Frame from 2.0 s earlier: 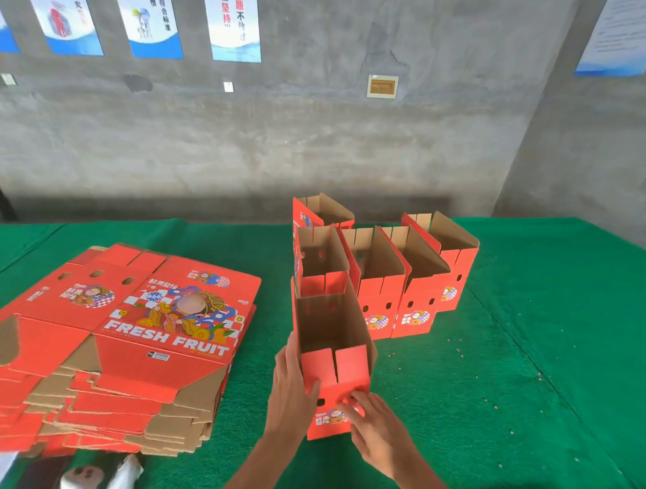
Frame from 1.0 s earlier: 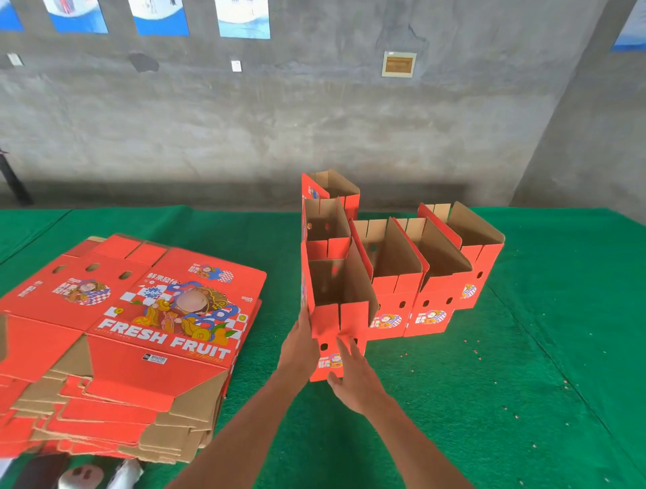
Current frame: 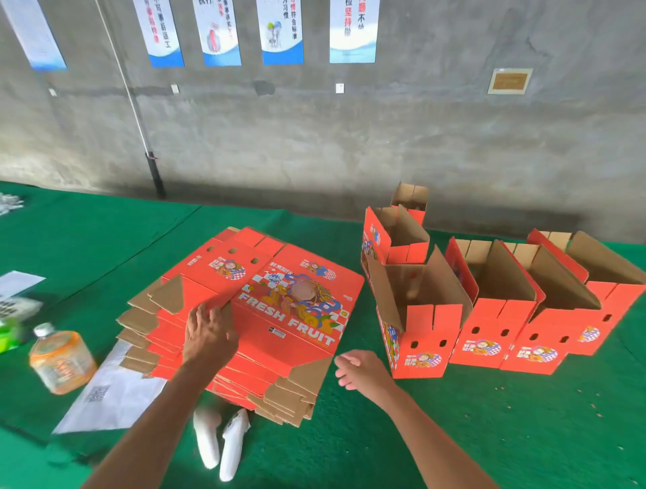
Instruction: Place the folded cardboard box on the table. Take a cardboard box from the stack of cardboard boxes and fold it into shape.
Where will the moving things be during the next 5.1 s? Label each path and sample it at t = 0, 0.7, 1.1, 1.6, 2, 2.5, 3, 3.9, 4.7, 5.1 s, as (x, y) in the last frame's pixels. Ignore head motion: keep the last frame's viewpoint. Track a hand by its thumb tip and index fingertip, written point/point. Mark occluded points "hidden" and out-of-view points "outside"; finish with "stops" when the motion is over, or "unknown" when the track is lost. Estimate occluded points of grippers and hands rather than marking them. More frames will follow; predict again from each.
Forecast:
red fruit cardboard box: (257, 302) (283, 261) (292, 269) (356, 256) (435, 330) (467, 432) (454, 439) (459, 454) (453, 459) (452, 458)
left hand: (233, 328)/(217, 307) (189, 312)/(199, 304) (201, 265)/(201, 283) (197, 201)/(207, 207) (275, 244)/(298, 244) (356, 333)/(360, 330) (374, 337)/(367, 303) (432, 381)/(430, 330) (448, 409)/(430, 353) (448, 376)/(422, 345)
right hand: (336, 361)/(340, 359) (329, 312)/(348, 270) (388, 265)/(381, 274) (494, 206)/(494, 176) unknown

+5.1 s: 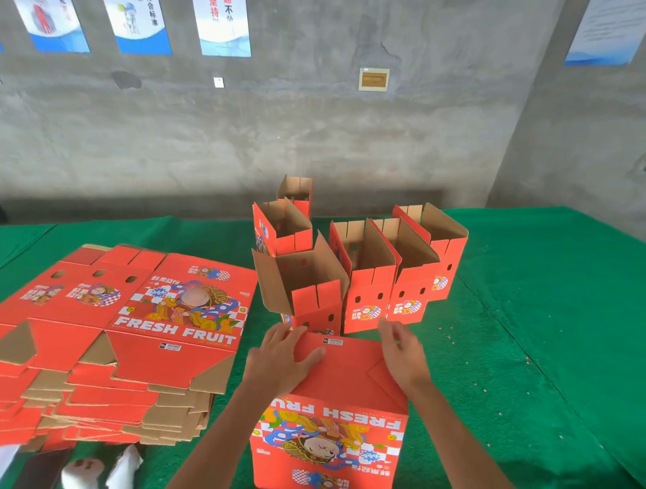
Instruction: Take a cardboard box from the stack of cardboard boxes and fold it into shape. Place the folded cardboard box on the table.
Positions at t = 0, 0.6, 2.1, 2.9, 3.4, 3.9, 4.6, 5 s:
red fruit cardboard box: (329, 413) (315, 408) (396, 374) (391, 314) (374, 281) (362, 281) stops
red fruit cardboard box: (129, 315) (129, 315) (129, 315) (129, 315) (129, 315) (129, 315) (145, 317) (168, 287)
left hand: (321, 345)/(304, 323) (297, 335)/(275, 326) (382, 366)/(362, 336) (376, 336)/(366, 315) (360, 310)/(362, 310) (311, 319)/(320, 312) (99, 363)/(69, 348) (49, 352)/(48, 337)
right hand: (381, 318)/(379, 342) (383, 379)/(381, 401) (403, 423)/(393, 377) (384, 388)/(380, 354) (369, 350)/(365, 318) (315, 322)/(310, 322) (207, 370)/(214, 368) (215, 311)/(212, 279)

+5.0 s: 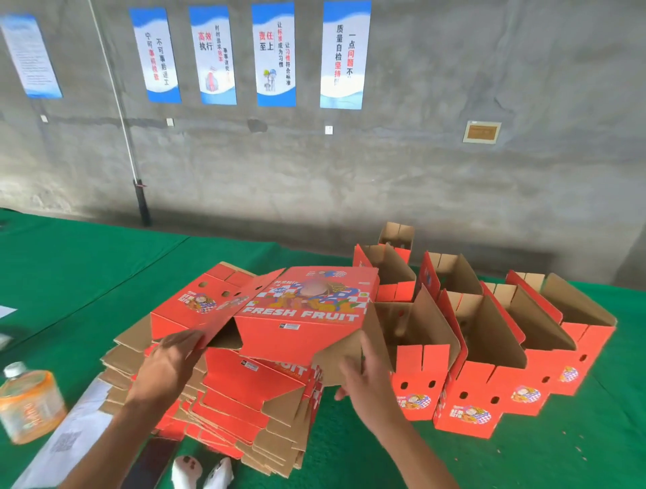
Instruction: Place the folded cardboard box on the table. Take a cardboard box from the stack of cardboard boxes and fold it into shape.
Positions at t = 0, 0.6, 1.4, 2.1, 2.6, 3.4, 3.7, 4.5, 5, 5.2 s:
red fruit cardboard box: (283, 315) (351, 304) (432, 375) (438, 472) (439, 482) (448, 476) (457, 480) (446, 482) (442, 478) (439, 477)
left hand: (198, 355)/(200, 341) (255, 285)/(260, 286) (312, 260)/(320, 249) (343, 405)/(336, 375) (356, 415)/(372, 418) (397, 448)/(427, 399) (400, 440)/(460, 395) (444, 443)/(430, 398) (433, 408)/(408, 373) (428, 406)/(397, 369)
right hand: (343, 357)/(348, 326) (477, 277)/(466, 264) (609, 300)/(581, 278) (588, 457)/(559, 422) (558, 462)/(535, 437) (547, 469)/(569, 405) (521, 457)/(517, 417) (496, 467)/(491, 436) (512, 433)/(528, 426) (540, 475)/(518, 483)

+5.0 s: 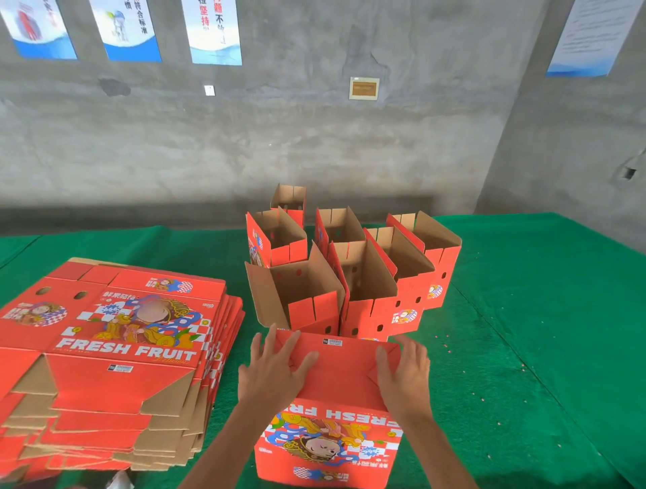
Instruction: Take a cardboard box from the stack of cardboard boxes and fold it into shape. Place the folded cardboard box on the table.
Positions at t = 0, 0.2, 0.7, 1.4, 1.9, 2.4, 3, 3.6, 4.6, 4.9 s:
red fruit cardboard box: (328, 408) (327, 408) (316, 408) (393, 366) (453, 379) (455, 351) (423, 310) (416, 298) stops
left hand: (314, 352)/(295, 326) (311, 351)/(284, 325) (297, 355)/(267, 329) (329, 349)/(331, 369) (454, 460)/(433, 365) (461, 345)/(436, 324) (430, 315)/(423, 319) (365, 312)/(366, 309) (31, 385)/outside (21, 377)/(14, 382)
right hand: (381, 351)/(394, 341) (406, 377)/(392, 389) (391, 391)/(385, 417) (397, 348)/(395, 325) (451, 403)/(447, 373) (447, 404)/(447, 371) (415, 365)/(412, 344) (384, 323)/(387, 338) (165, 405)/(192, 395) (174, 387)/(190, 380)

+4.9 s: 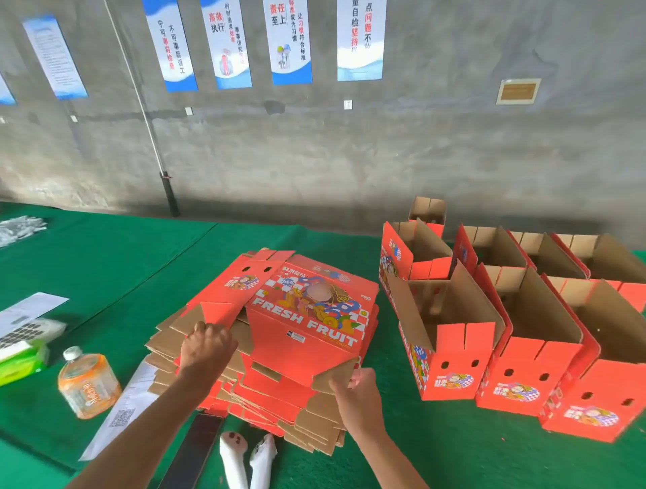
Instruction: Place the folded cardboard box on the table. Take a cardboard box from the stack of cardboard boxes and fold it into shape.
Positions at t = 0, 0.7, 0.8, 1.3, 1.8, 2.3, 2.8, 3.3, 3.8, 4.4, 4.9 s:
red fruit cardboard box: (283, 313) (409, 333) (444, 369) (531, 478) (532, 488) outside outside outside outside outside outside
left hand: (227, 335)/(220, 337) (241, 228)/(248, 226) (276, 258)/(291, 250) (375, 358)/(374, 352) (447, 427)/(414, 386) (422, 445)/(429, 380) (444, 434)/(460, 383) (478, 449)/(451, 392) (474, 411)/(440, 382) (460, 399)/(430, 379) (457, 395)/(422, 390)
right hand: (332, 379)/(345, 377) (591, 279)/(576, 254) (639, 326)/(611, 292) (627, 460)/(612, 448) (637, 463)/(630, 445) outside/(603, 424) (587, 464)/(573, 440) (533, 477)/(549, 421) (624, 476)/outside outside outside

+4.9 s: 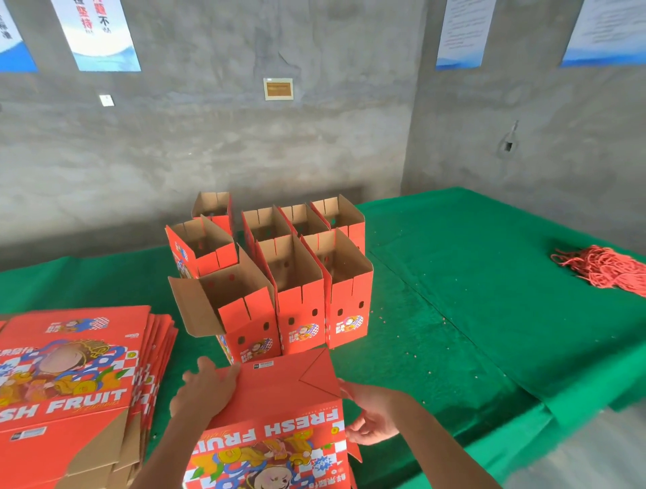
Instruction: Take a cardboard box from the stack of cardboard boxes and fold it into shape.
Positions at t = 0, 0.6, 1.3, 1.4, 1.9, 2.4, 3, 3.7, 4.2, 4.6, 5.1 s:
red fruit cardboard box: (271, 429) (255, 445) (256, 449) (257, 441) (360, 363) (452, 340) (433, 309) (382, 262) (376, 259) (376, 259) hidden
left hand: (237, 361)/(212, 373) (221, 376)/(204, 387) (219, 377)/(205, 388) (221, 370)/(207, 383) (294, 332)/(306, 368) (418, 305)/(437, 314) (453, 316)/(426, 294) (400, 283)/(400, 260) (375, 270)/(376, 260) (233, 328)/(230, 311) outside
right hand: (337, 382)/(342, 399) (325, 421)/(327, 428) (322, 421)/(319, 440) (329, 415)/(326, 430) (383, 302)/(395, 315) (426, 360)/(433, 335) (434, 359)/(438, 342) (388, 306)/(394, 290) (381, 273)/(380, 275) (275, 304)/(269, 297) (95, 420)/(105, 394)

